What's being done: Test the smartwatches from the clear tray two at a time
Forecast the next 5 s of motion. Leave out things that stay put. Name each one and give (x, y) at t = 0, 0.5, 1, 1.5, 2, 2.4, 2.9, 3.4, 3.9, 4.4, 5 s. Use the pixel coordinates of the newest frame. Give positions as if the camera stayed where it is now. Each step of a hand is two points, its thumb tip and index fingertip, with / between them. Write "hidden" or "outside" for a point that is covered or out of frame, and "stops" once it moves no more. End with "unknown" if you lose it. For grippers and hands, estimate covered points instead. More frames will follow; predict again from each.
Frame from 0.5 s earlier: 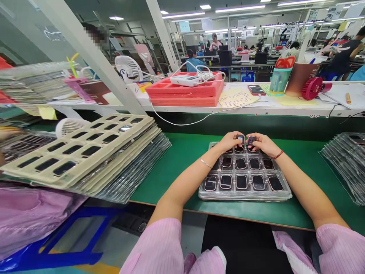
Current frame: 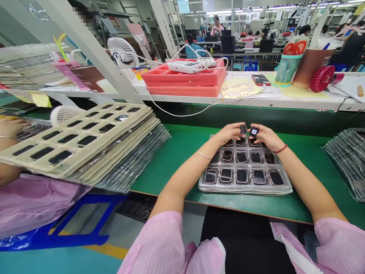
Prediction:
smartwatch with black screen: (243, 129) (244, 130) (244, 129) (245, 131) (243, 131) (238, 130) (213, 154) (217, 154) (214, 156) (212, 158) (212, 158)
smartwatch with black screen: (254, 132) (254, 131) (252, 131) (254, 129) (254, 129) (253, 130) (253, 131) (264, 134) (264, 140) hidden hidden
smartwatch with black screen: (228, 156) (228, 156) (228, 156) (228, 156) (228, 156) (228, 156) (228, 156) (228, 156) (227, 157) (235, 130) (237, 131)
smartwatch with black screen: (241, 158) (241, 158) (241, 158) (241, 158) (241, 158) (241, 158) (241, 158) (241, 158) (241, 155) (248, 131) (249, 131)
left hand: (243, 132)/(246, 124) (245, 128)/(245, 124) (244, 129)/(246, 125) (247, 129)/(245, 127) (245, 131)/(245, 128) (242, 135)/(243, 126) (217, 148)/(218, 148) (223, 153)/(224, 151) (227, 161)/(227, 157) (238, 128)/(240, 126) (238, 132)/(240, 128)
right hand: (254, 135)/(250, 126) (255, 135)/(252, 125) (254, 132)/(251, 126) (253, 133)/(249, 128) (253, 134)/(250, 128) (253, 134)/(249, 127) (253, 134)/(249, 127) (261, 132)/(259, 132) (241, 159)/(240, 158) (249, 130)/(246, 125) (249, 134)/(245, 127)

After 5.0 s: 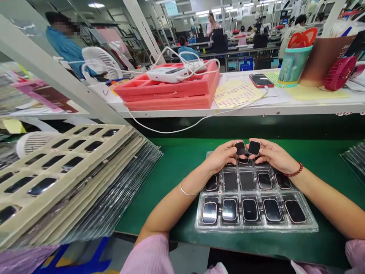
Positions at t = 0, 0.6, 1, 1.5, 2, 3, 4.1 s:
smartwatch with black screen: (254, 148) (260, 154) (258, 154) (256, 154) (258, 155) (254, 155) (257, 152)
right hand: (255, 152)/(249, 142) (257, 151)/(252, 150) (254, 156)/(250, 150) (253, 157)/(249, 151) (253, 158)/(249, 152) (255, 161)/(246, 151) (255, 158)/(249, 148)

